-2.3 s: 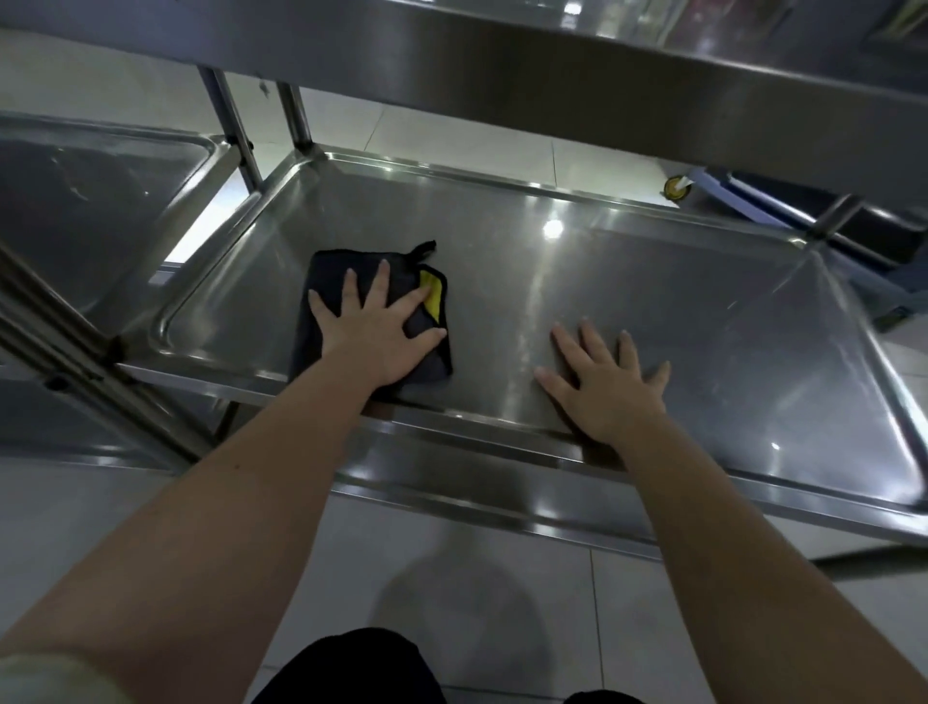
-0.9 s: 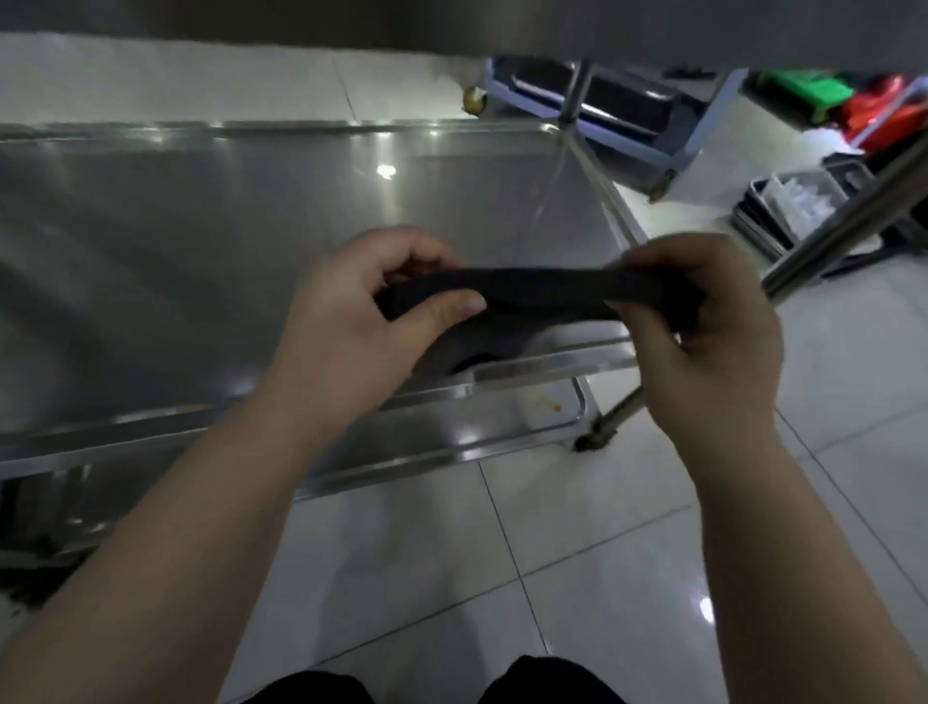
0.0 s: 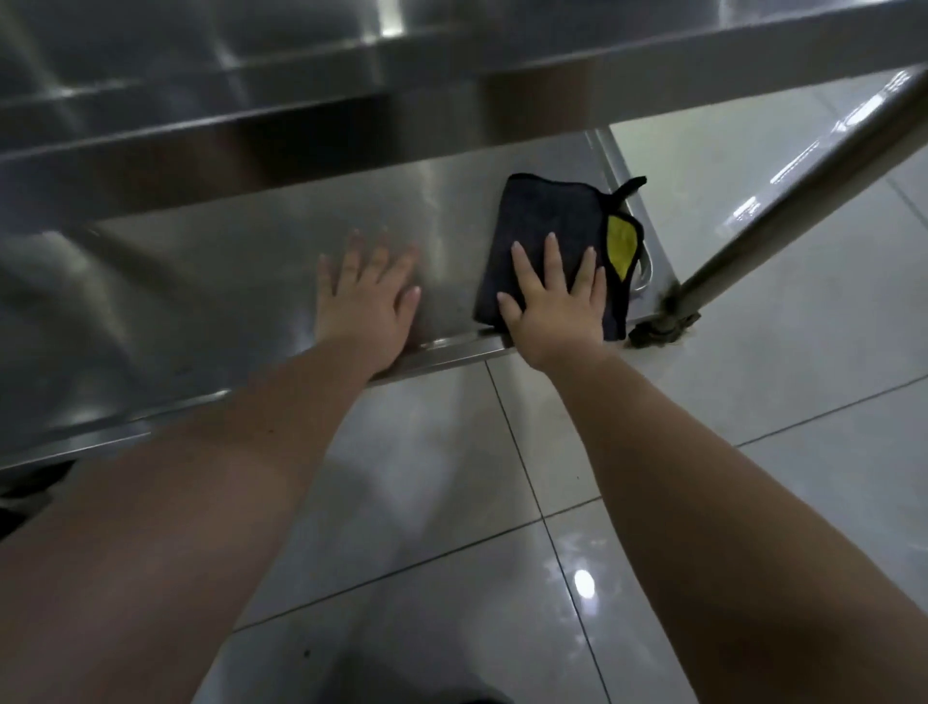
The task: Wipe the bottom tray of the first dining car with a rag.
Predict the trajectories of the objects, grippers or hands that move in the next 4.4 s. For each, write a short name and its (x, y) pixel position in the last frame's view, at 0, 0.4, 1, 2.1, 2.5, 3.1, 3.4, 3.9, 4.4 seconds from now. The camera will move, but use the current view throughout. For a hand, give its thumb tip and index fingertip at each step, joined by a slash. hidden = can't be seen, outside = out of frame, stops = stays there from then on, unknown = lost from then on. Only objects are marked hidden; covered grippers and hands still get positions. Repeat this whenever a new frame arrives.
dark gray and yellow rag: (558, 250) (593, 216) (606, 210) (597, 227) (421, 273) (430, 265) (528, 221) (375, 217) (286, 256)
left hand: (412, 285)/(408, 242) (404, 286)/(396, 242) (387, 281)/(389, 238) (372, 281)/(360, 237) (364, 280)/(355, 244) (263, 300)/(256, 258) (258, 299)/(256, 257) (236, 302)/(230, 257) (234, 306)/(221, 260)
right hand: (502, 291)/(520, 244) (543, 225)/(549, 204) (556, 219)/(570, 183) (547, 251)/(551, 210) (375, 315)/(376, 266) (384, 281)/(383, 232) (482, 222)/(507, 188) (332, 231)/(335, 192) (239, 276)/(235, 236)

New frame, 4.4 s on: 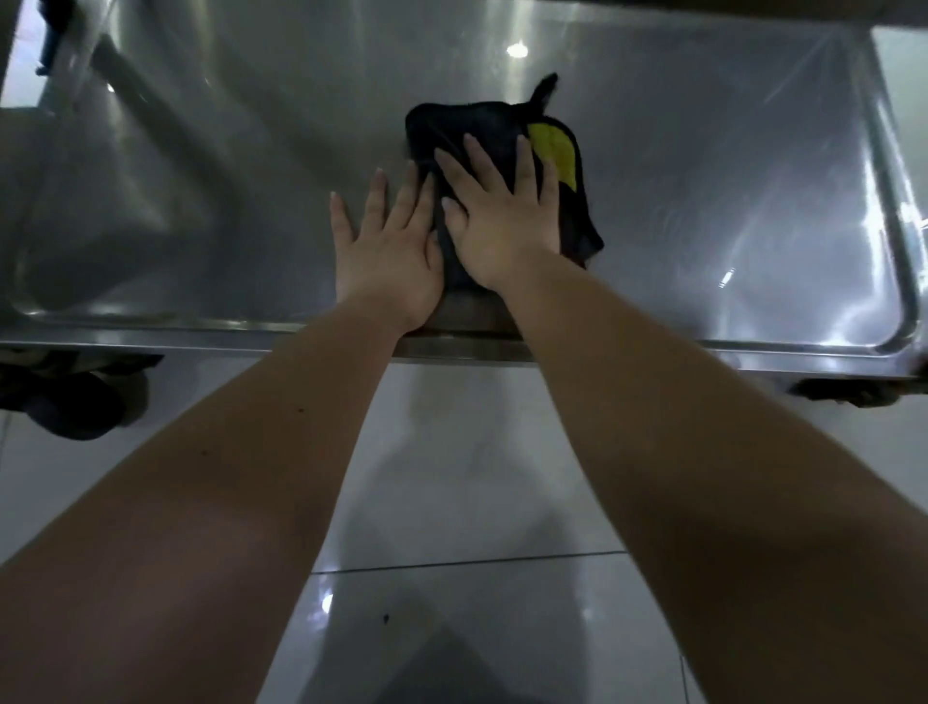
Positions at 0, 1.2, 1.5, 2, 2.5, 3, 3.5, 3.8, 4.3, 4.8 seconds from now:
dark gray and yellow rag: (500, 186) (458, 251) (313, 226) (430, 235) (358, 226) (278, 199) (390, 219) (164, 192) (336, 242) (100, 258)
left hand: (432, 228)/(428, 170) (520, 281)/(514, 219) (359, 247)/(355, 186) (491, 265)/(499, 207) (420, 243)/(414, 184) (344, 234)/(337, 172) (458, 250)/(454, 190) (233, 213)/(206, 153) (410, 275)/(410, 216) (187, 279)/(158, 218)
right hand: (446, 195)/(448, 147) (538, 279)/(549, 223) (517, 284)/(526, 228) (520, 283)/(535, 225) (466, 254)/(481, 201) (459, 255)/(466, 204) (467, 264)/(478, 204) (462, 255)/(474, 203) (420, 264)/(429, 209) (405, 255)/(415, 207)

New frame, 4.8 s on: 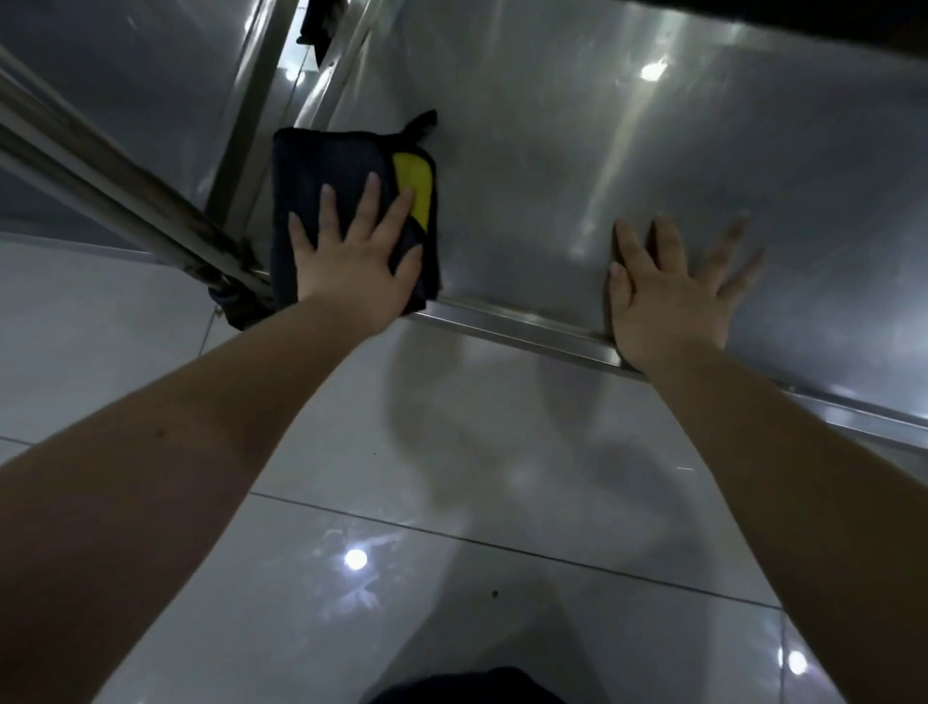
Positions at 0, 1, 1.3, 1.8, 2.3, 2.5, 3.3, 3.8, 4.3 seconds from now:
dark gray and yellow rag: (355, 215) (377, 123) (452, 202) (523, 228) (632, 176) (602, 276) (693, 162) (804, 300) (910, 205)
left hand: (418, 247)/(404, 187) (433, 159)/(425, 102) (513, 250)/(516, 185) (574, 294)/(590, 221) (683, 234)/(694, 173) (634, 352)/(653, 294) (748, 202)/(758, 149) (841, 379)/(870, 327) outside
right hand: (616, 263)/(629, 219) (606, 268)/(603, 222) (607, 267)/(605, 221) (698, 298)/(713, 239) (700, 293)/(718, 232) (700, 292)/(718, 230) (822, 326)/(845, 269) (914, 334)/(919, 284) outside

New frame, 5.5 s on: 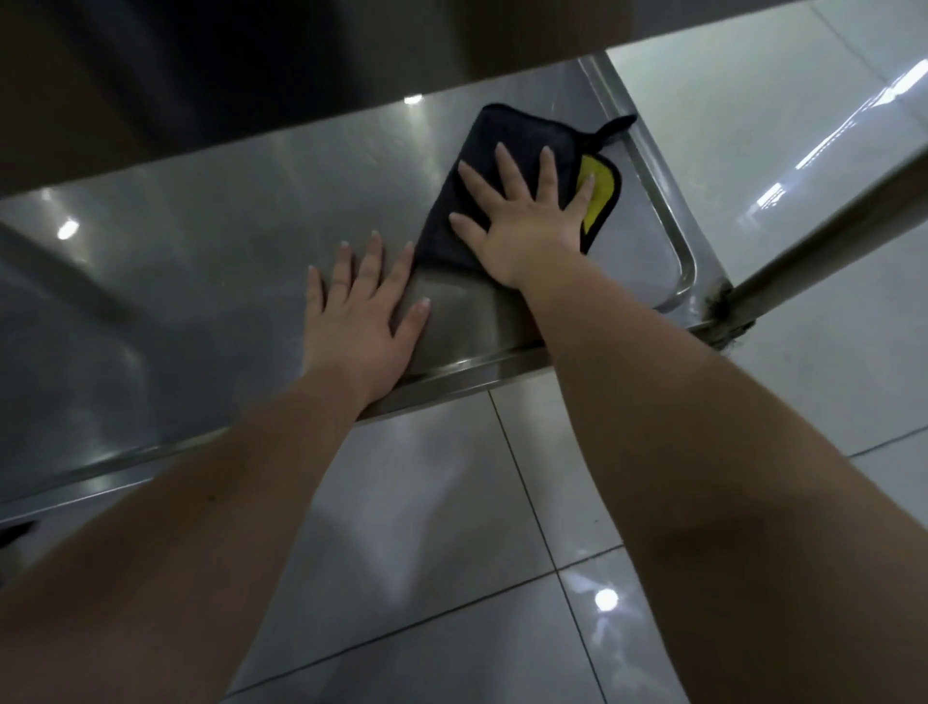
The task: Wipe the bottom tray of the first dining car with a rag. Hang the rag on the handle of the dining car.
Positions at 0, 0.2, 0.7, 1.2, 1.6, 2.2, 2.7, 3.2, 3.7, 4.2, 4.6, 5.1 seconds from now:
dark gray and yellow rag: (519, 193) (523, 182) (523, 284) (621, 288) (319, 410) hidden hidden hidden hidden hidden hidden hidden
left hand: (421, 298)/(405, 244) (431, 299)/(409, 242) (406, 297)/(407, 246) (403, 299)/(408, 257) (162, 432)/(195, 389) unknown
right hand: (454, 214)/(468, 162) (461, 206)/(481, 154) (459, 314)/(480, 255) (571, 296)/(576, 259) (278, 417)/(286, 384) unknown

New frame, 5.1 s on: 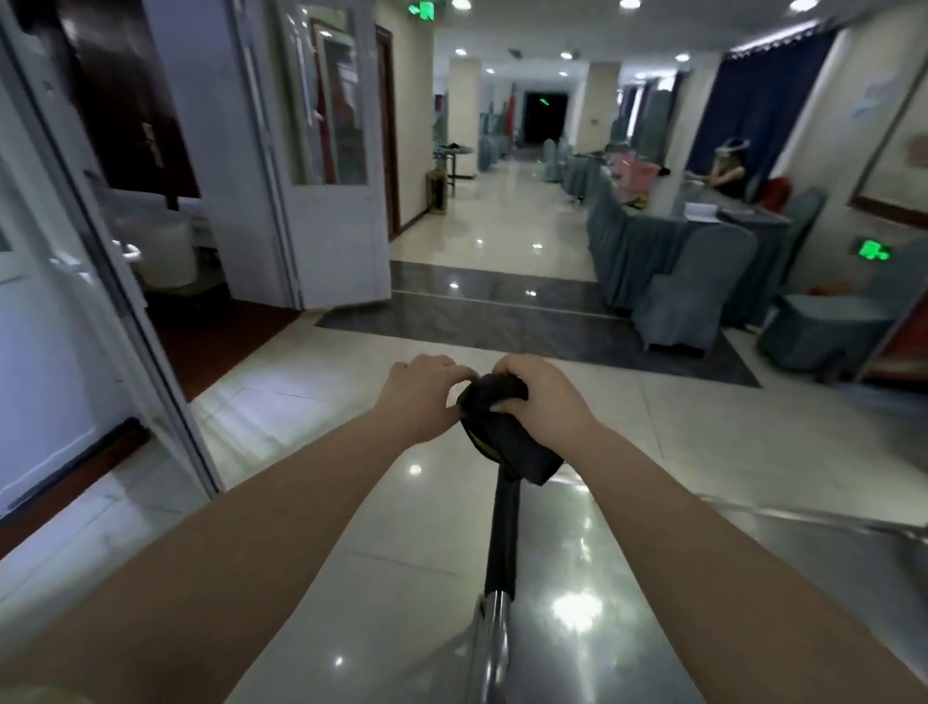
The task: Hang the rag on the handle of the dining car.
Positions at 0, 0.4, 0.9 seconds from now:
dark gray and yellow rag: (503, 427) (507, 480) (514, 493)
left hand: (468, 401)/(476, 375) (494, 457)/(499, 452) (504, 467)/(512, 464)
right hand: (493, 408)/(491, 390) (537, 472)/(530, 448) (555, 515)/(560, 503)

